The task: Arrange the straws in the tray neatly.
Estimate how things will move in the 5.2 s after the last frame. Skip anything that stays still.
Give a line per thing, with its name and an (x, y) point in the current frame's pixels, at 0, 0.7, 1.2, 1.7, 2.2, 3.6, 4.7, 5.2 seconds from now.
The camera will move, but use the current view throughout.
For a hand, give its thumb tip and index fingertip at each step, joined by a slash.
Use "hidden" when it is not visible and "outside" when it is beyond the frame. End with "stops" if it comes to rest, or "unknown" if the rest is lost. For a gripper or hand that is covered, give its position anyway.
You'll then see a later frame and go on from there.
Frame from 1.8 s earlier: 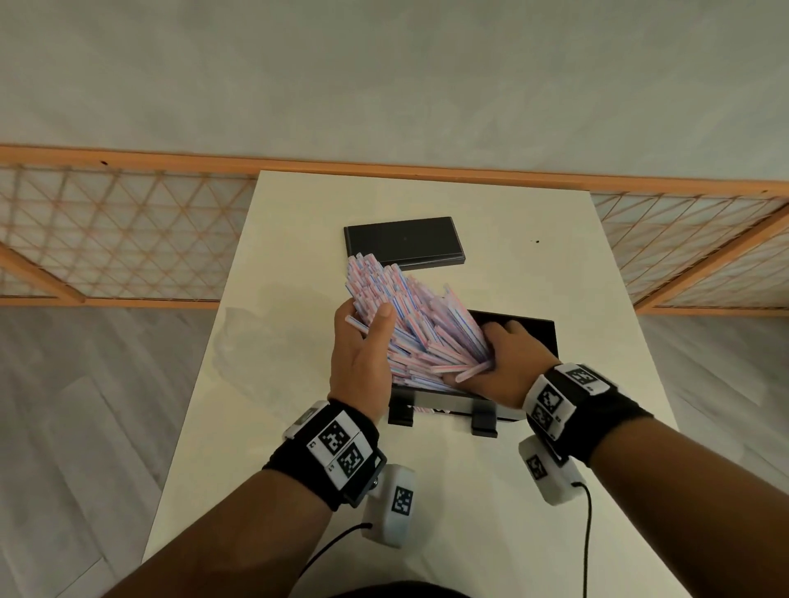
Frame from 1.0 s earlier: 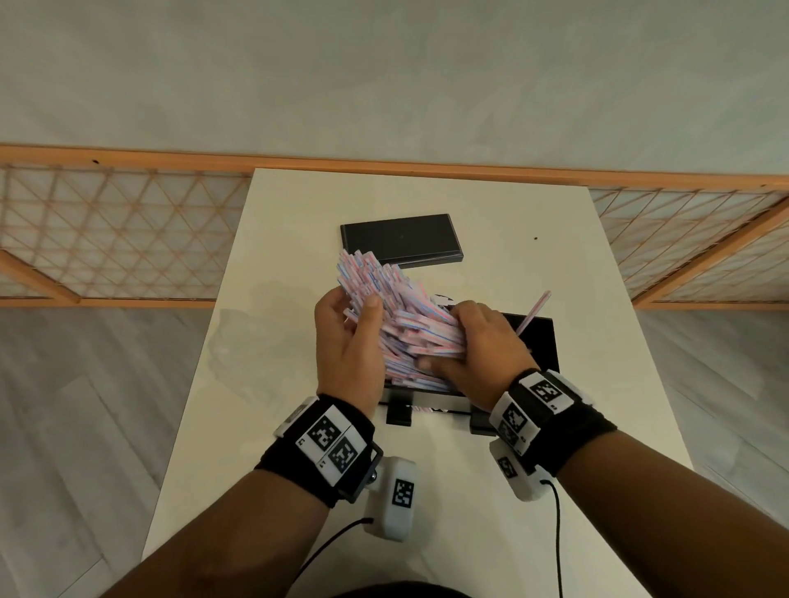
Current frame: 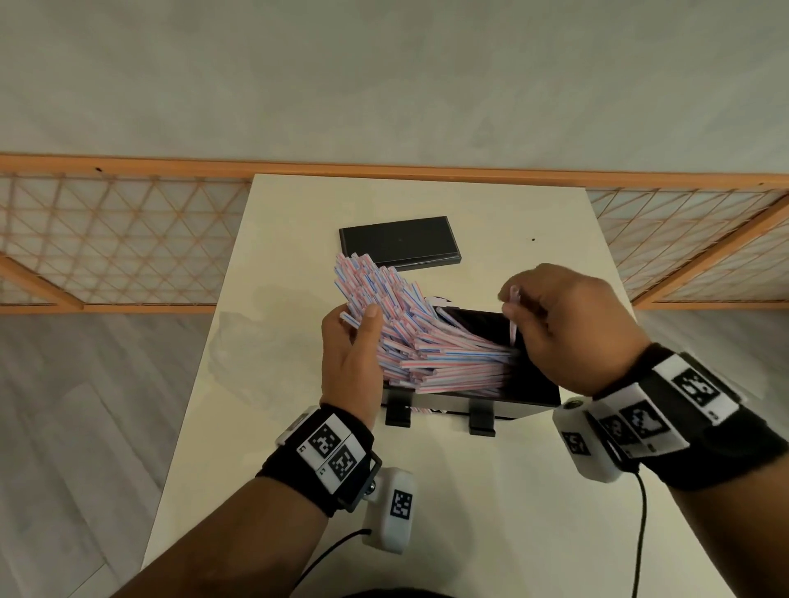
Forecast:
bunch of pink and blue striped straws: (415, 332) (400, 328) (405, 315) (417, 304) (403, 325) (406, 307) (413, 316) (415, 314)
left hand: (375, 303)/(368, 303) (372, 281)/(372, 287) (420, 303)/(403, 280) (441, 317)/(431, 285) (369, 281)/(348, 289) (428, 295)/(409, 278) (373, 273)/(372, 293) (372, 272)/(360, 296)
right hand: (510, 303)/(505, 303) (427, 384)/(456, 344) (407, 386)/(439, 332) (400, 378)/(427, 290) (441, 381)/(477, 341) (402, 372)/(418, 326) (430, 393)/(449, 384) (416, 398)/(433, 389)

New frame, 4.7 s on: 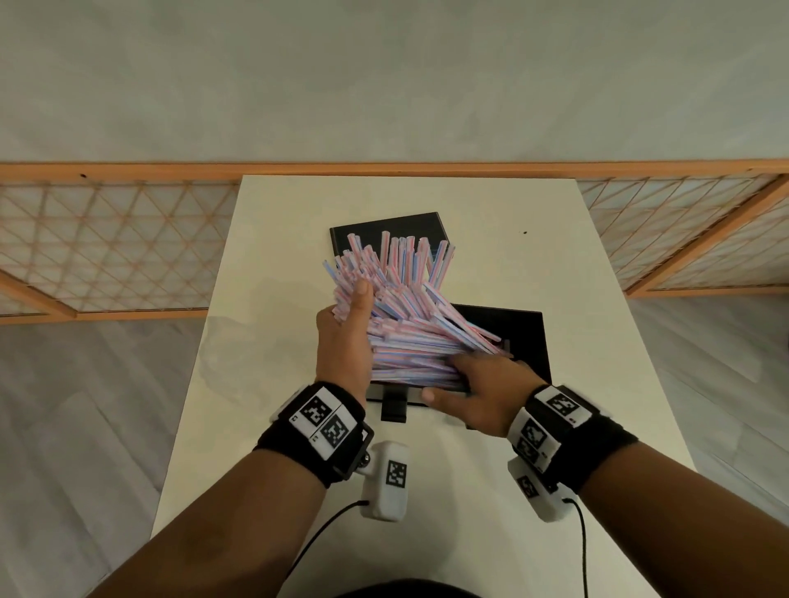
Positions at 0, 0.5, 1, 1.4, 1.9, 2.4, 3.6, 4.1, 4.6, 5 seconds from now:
left hand: (362, 272)/(363, 292) (360, 272)/(351, 296) (342, 279)/(355, 292) (339, 282)/(352, 294) (340, 285)/(349, 298) (358, 282)/(357, 299) (355, 290)/(349, 300) (350, 288)/(342, 293) (347, 286)/(335, 290) (362, 296)/(344, 298)
right hand: (424, 391)/(444, 381) (410, 396)/(427, 386) (393, 399)/(409, 369) (397, 395)/(409, 377) (398, 407)/(413, 385) (390, 411)/(396, 368) (427, 415)/(435, 383) (401, 415)/(408, 368) (393, 409)/(403, 375) (411, 406)/(429, 369)

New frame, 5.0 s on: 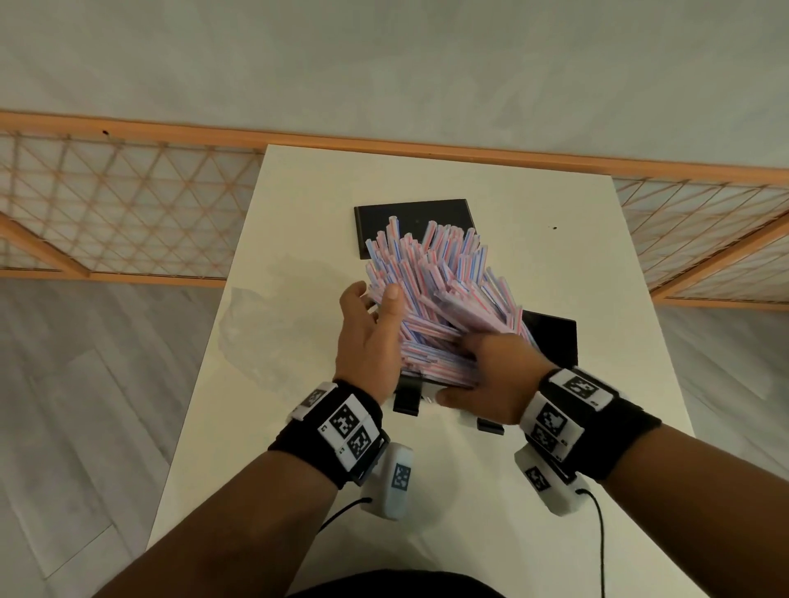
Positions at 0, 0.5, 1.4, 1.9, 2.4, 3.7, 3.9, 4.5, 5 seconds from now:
bunch of pink and blue striped straws: (440, 305) (443, 309) (440, 295) (445, 298) (444, 292) (444, 302) (444, 308) (448, 314) (462, 322)
left hand: (397, 280)/(372, 281) (387, 288)/(384, 297) (402, 285)/(358, 268) (411, 287)/(372, 268) (400, 282)/(365, 265) (398, 314)/(376, 328) (391, 317)/(376, 333) (389, 279)/(381, 284) (457, 250)/(450, 255)
right hand: (433, 397)/(452, 361) (450, 413)/(450, 383) (415, 406)/(420, 352) (417, 404)/(441, 384) (389, 392)/(405, 367) (419, 403)/(445, 381) (444, 397)/(461, 375) (481, 366)/(520, 371) (486, 376)/(500, 358)

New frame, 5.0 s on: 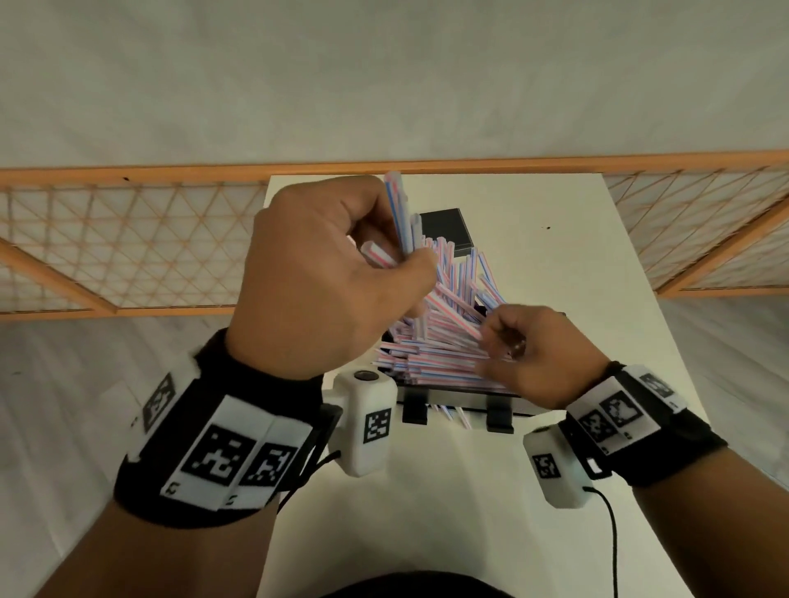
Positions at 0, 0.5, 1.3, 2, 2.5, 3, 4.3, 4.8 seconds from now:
left hand: (420, 247)/(410, 251) (438, 230)/(420, 212) (407, 324)/(395, 335) (421, 209)/(408, 235) (369, 317)/(364, 318) (397, 312)/(381, 349) (378, 291)/(378, 298) (407, 281)/(380, 282)
right hand: (476, 368)/(487, 350) (459, 311)/(497, 339) (460, 371)/(492, 378) (450, 320)/(456, 290) (467, 379)/(482, 360) (454, 398)/(470, 381) (426, 410)/(424, 357) (425, 415)/(421, 375)

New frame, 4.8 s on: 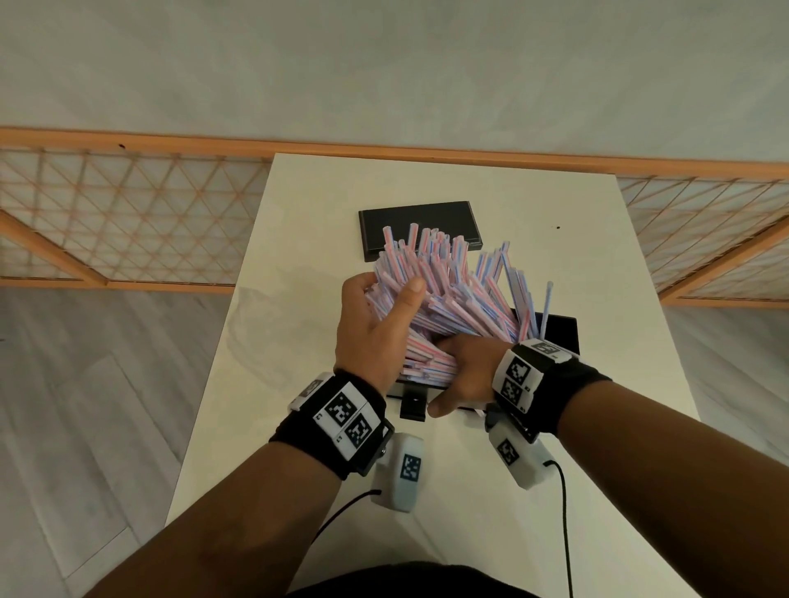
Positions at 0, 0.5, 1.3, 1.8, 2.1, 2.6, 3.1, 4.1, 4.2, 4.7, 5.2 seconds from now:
left hand: (421, 276)/(389, 275) (395, 259)/(358, 239) (406, 284)/(405, 290) (381, 263)/(358, 258) (392, 272)/(359, 264) (386, 277)/(374, 285) (384, 290)/(366, 290) (420, 287)/(381, 285) (415, 286)/(368, 275) (400, 280)/(371, 268) (367, 280)/(376, 281)
right hand: (427, 414)/(423, 372) (410, 400)/(424, 368) (421, 415)/(431, 370) (408, 402)/(413, 358) (405, 398)/(420, 359) (440, 403)/(452, 366) (443, 409)/(452, 382) (422, 413)/(416, 353) (423, 413)/(415, 358) (401, 401)/(418, 366) (422, 414)/(442, 386)

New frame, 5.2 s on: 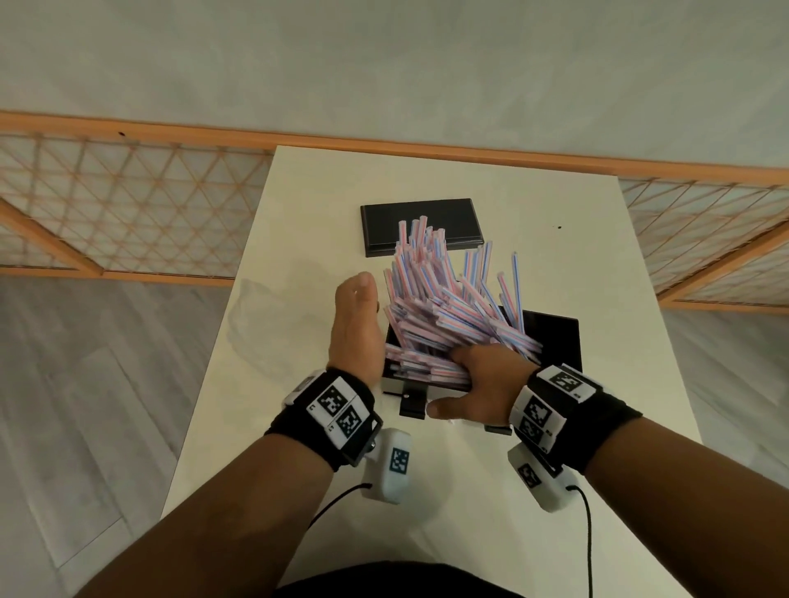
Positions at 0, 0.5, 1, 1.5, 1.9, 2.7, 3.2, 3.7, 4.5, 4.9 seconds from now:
single striped straw: hidden hidden hidden hidden hidden (577, 322) (567, 318) (499, 372) hidden hidden
left hand: (371, 273)/(379, 275) (395, 290)/(392, 295) (393, 273)/(376, 271) (356, 253)/(366, 243) (383, 297)/(395, 306) (379, 280)/(398, 304) (389, 280)/(399, 293) (375, 286)/(388, 302) (364, 268)/(377, 270) (391, 268)/(393, 277)
right hand: (422, 409)/(442, 381) (410, 409)/(413, 361) (395, 397)/(402, 358) (397, 395)/(421, 362) (411, 395)/(414, 354) (547, 437)/(577, 445) (563, 302)/(566, 310) (549, 388)/(549, 351) (460, 351)/(460, 319) (499, 358)/(532, 339)

